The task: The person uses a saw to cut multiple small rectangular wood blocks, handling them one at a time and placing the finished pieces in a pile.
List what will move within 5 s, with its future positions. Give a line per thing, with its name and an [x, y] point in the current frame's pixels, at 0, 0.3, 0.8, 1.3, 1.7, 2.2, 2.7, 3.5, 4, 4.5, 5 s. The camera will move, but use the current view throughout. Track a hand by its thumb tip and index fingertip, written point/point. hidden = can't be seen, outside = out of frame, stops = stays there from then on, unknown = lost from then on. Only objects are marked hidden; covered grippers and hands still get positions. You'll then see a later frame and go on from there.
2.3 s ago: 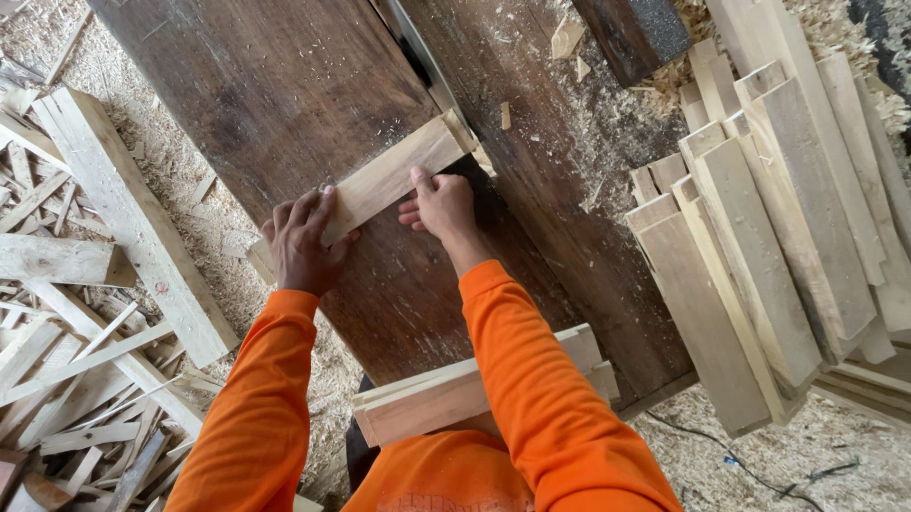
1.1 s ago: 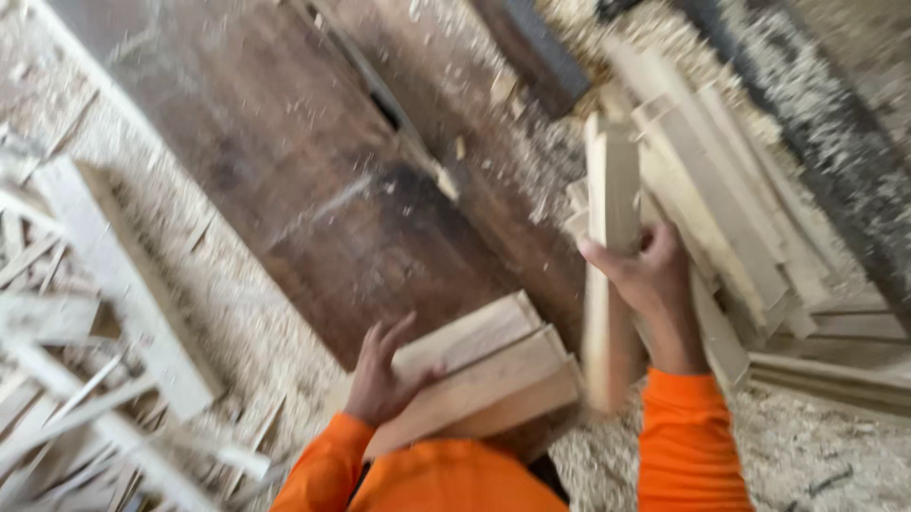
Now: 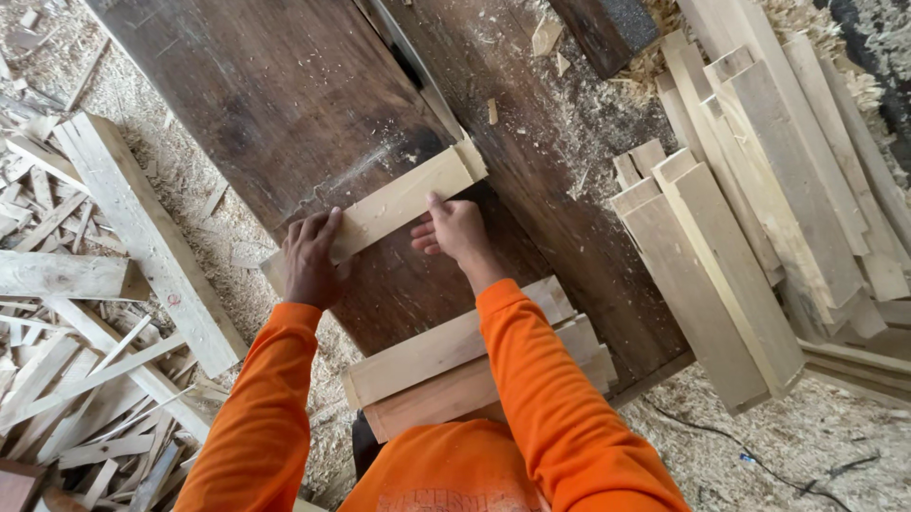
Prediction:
pale wood block with notched ends: [382, 212] [380, 210] [378, 205] [378, 204] [375, 197] [370, 190] [377, 231] [386, 220] [383, 214] [376, 209] [369, 199]
left hand: [353, 256]/[337, 207] [352, 254]/[336, 205] [352, 250]/[334, 200] [350, 247]/[332, 197] [348, 244]/[329, 196] [347, 240]/[325, 192] [353, 275]/[329, 240] [379, 256]/[366, 213] [376, 252]/[361, 210] [370, 245]/[356, 202] [364, 236]/[349, 193]
right hand: [433, 193]/[425, 219] [431, 189]/[422, 207] [427, 181]/[418, 209] [426, 178]/[417, 202] [421, 170]/[415, 197] [417, 165]/[411, 192] [362, 237]/[341, 202] [436, 198]/[426, 226] [429, 189]/[421, 217] [423, 179]/[415, 208] [417, 171]/[411, 200]

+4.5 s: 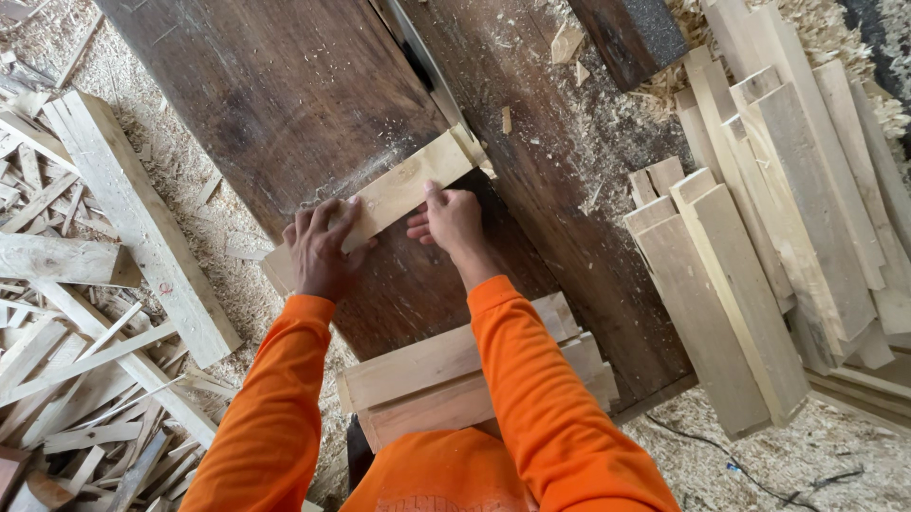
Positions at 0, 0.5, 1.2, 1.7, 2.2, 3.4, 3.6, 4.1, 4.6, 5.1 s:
pale wood block with notched ends: [379, 206] [372, 196] [430, 308] [444, 349] [433, 344] stops
pale wood block with notched ends: [744, 293] [744, 293] [741, 280] [705, 339] [431, 284] [397, 219] [398, 214] [394, 211] [394, 210] [385, 199]
left hand: [372, 244]/[359, 200] [366, 235]/[353, 191] [432, 337]/[408, 292] [451, 374]/[427, 338] [356, 326]/[348, 278] [370, 262]/[356, 212] [372, 260]/[356, 210] [370, 259]/[353, 210] [369, 256]/[352, 207] [363, 249]/[344, 198]
right hand: [429, 180]/[420, 208] [424, 171]/[416, 200] [710, 299]/[775, 287] [683, 329]/[701, 317] [448, 254]/[447, 263] [429, 207]/[422, 230] [428, 203]/[421, 229] [427, 202]/[420, 226] [425, 197]/[418, 222] [418, 187]/[412, 212]

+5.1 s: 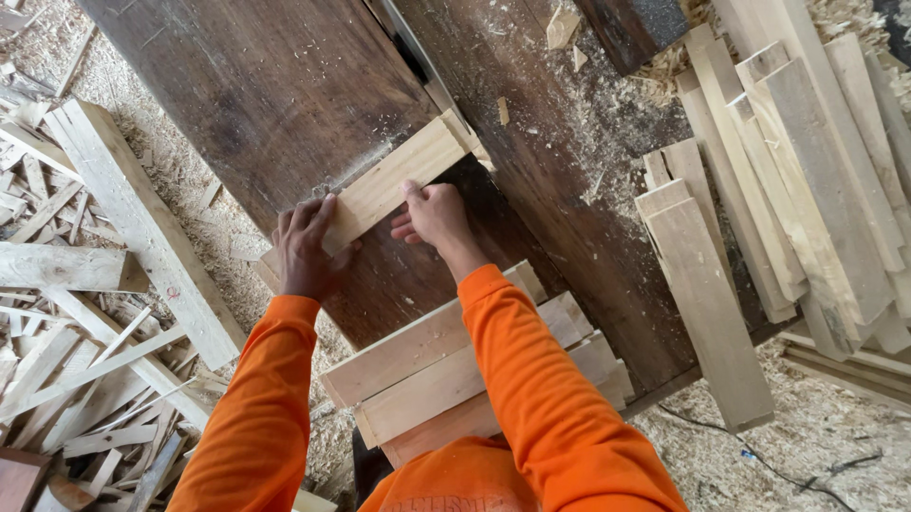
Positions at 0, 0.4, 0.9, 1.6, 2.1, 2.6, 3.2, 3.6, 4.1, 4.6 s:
pale wood block with notched ends: [463, 375] [463, 375] [463, 375] [463, 375] [463, 375] [463, 375] [463, 375] [463, 375] [463, 375] [508, 430]
pale wood block with notched ends: [428, 338] [428, 338] [428, 338] [428, 338] [428, 338] [428, 338] [428, 338] [428, 338] [428, 338] [468, 392]
pale wood block with notched ends: [373, 195] [368, 189] [390, 234] [385, 220] [386, 218] [382, 211] [370, 201] [361, 196] [429, 306] [465, 375]
bunch of pinkish wood blocks: [478, 417] [478, 417] [478, 417] [478, 417] [478, 417] [478, 417] [478, 417] [478, 417] [478, 417] [545, 455]
left hand: [354, 247]/[332, 196] [352, 243]/[328, 194] [349, 280]/[325, 231] [364, 269]/[355, 223] [363, 267]/[353, 220] [361, 258]/[349, 214] [352, 249]/[339, 203] [346, 243]/[331, 197] [403, 358]/[374, 298] [477, 428]/[442, 375]
right hand: [407, 181]/[403, 208] [402, 175]/[400, 202] [371, 247]/[343, 220] [435, 202]/[425, 225] [434, 197]/[425, 223] [429, 188]/[421, 215] [420, 175]/[412, 203] [411, 167]/[405, 195] [558, 402]/[566, 427] [499, 437]/[495, 422]

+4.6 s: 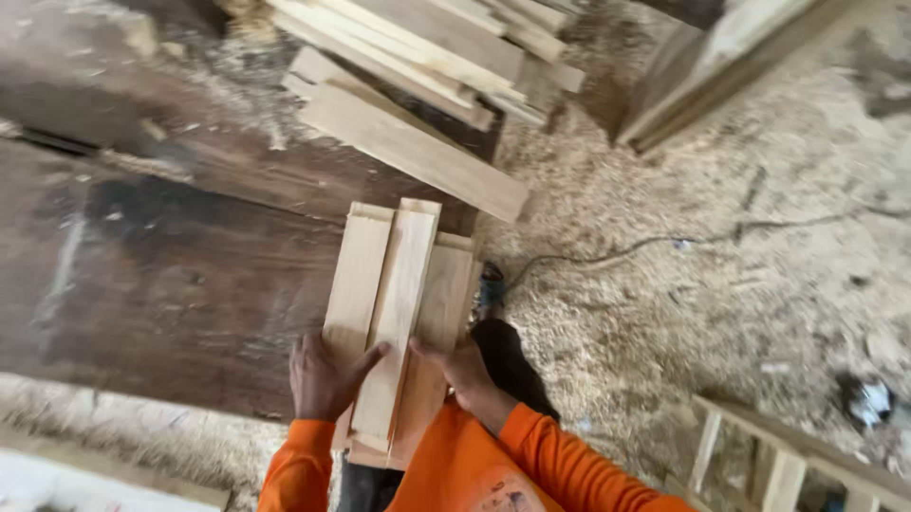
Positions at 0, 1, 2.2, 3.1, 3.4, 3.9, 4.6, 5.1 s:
pale wood block with notched ends: [437, 327] [498, 312] hidden hidden hidden hidden hidden hidden
pale wood block with notched ends: [396, 324] [443, 291] hidden hidden hidden hidden hidden hidden
pale wood block with notched ends: [353, 306] [465, 266] hidden hidden hidden hidden hidden hidden
pale wood block with a cracked end: [349, 82] [349, 82] [426, 90] [307, 292] [283, 283] [233, 289] [203, 235] [194, 231]
pale wood block with a split edge: [413, 151] [413, 151] [453, 137] [447, 205] [474, 150] stops
left hand: [385, 339]/[332, 319] [469, 312]/[436, 275] [468, 329]/[442, 307] [301, 353]/[258, 319] [279, 337]/[237, 307] [183, 326]/[216, 320] [194, 278]/[157, 248] [185, 272]/[152, 242]
right hand: [423, 336]/[429, 330] [509, 323]/[486, 306] [486, 195]/[511, 149] [394, 248]/[427, 229] [295, 232]/[315, 258] [197, 210]/[261, 237] [203, 190]/[228, 220] [187, 184]/[211, 215]

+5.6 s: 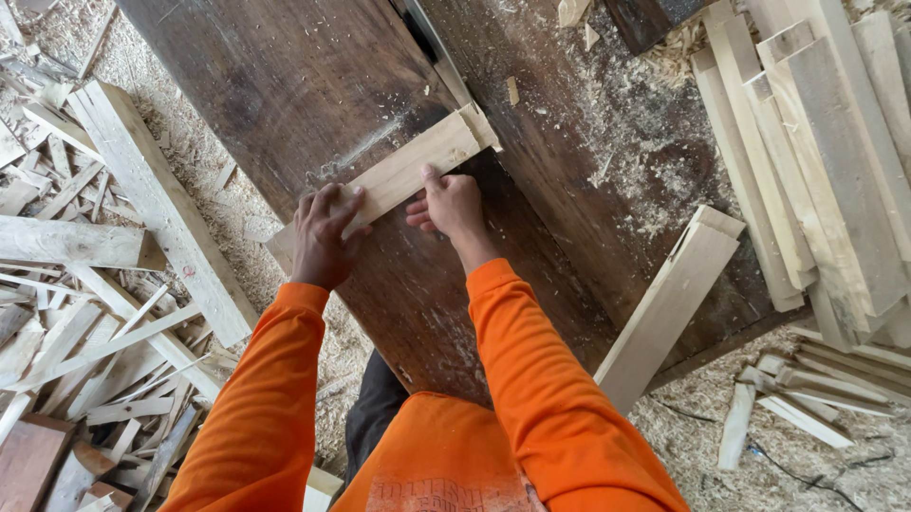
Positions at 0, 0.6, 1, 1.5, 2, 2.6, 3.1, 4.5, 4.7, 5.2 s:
pale wood block with a cracked end: [387, 185] [386, 187] [378, 179] [386, 173] [423, 250] [398, 205] [394, 196] [383, 274] [456, 339] [490, 359]
pale wood block with a split edge: [668, 310] [668, 310] [668, 310] [668, 310] [668, 310] [668, 310] [668, 310] [668, 310] [632, 321] [441, 263]
left hand: [368, 229]/[362, 191] [368, 228]/[361, 190] [363, 220]/[355, 183] [371, 236]/[361, 206] [389, 290]/[373, 236] [379, 251]/[363, 202] [376, 241]/[360, 192] [370, 311]/[356, 267] [442, 379]/[429, 328] [413, 309]/[405, 256]
right hand: [426, 164]/[420, 197] [426, 159]/[419, 193] [418, 151]/[414, 186] [379, 162]/[406, 171] [410, 279]/[427, 275] [434, 187]/[427, 220] [429, 175]/[423, 209] [588, 262]/[651, 252] [612, 299]/[680, 296] [478, 247]/[485, 272]

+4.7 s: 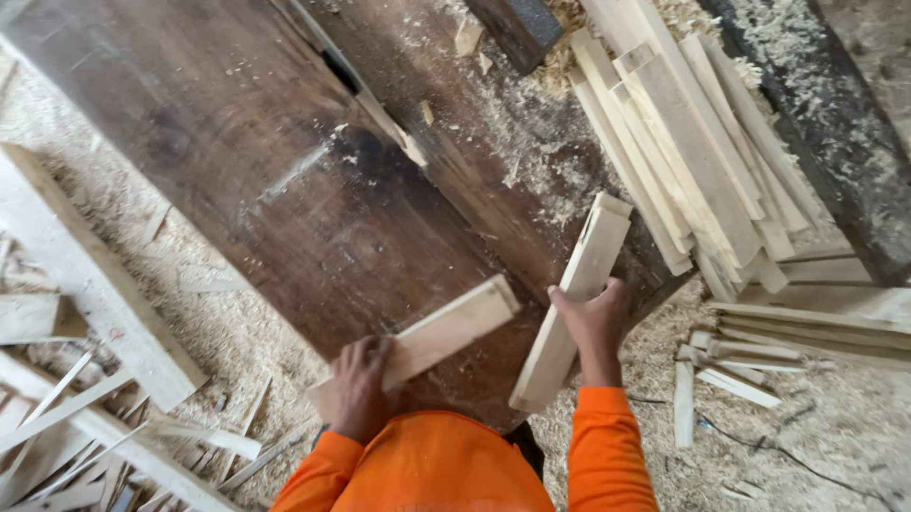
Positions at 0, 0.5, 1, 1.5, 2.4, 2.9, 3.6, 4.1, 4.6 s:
pale wood block with a cracked end: [420, 348] [452, 363] stops
pale wood block with a split edge: [572, 303] [390, 284] [335, 207] [328, 190] [311, 177] [341, 212] [337, 210] [334, 190] [330, 185]
left hand: [405, 381]/[387, 332] [370, 318]/[357, 267] [324, 263]/[310, 217] [317, 253]/[306, 206] [309, 244]/[295, 197] [339, 296]/[326, 274] [333, 268]/[318, 228] [328, 253]/[314, 212] [322, 249]/[308, 209]
right hand: [551, 284]/[609, 274] [424, 252]/[436, 276] [388, 185]/[385, 211] [382, 174]/[378, 201] [369, 159]/[369, 190] [330, 241]/[326, 205] [394, 190]/[391, 220] [388, 177]/[384, 208] [379, 172]/[377, 201]

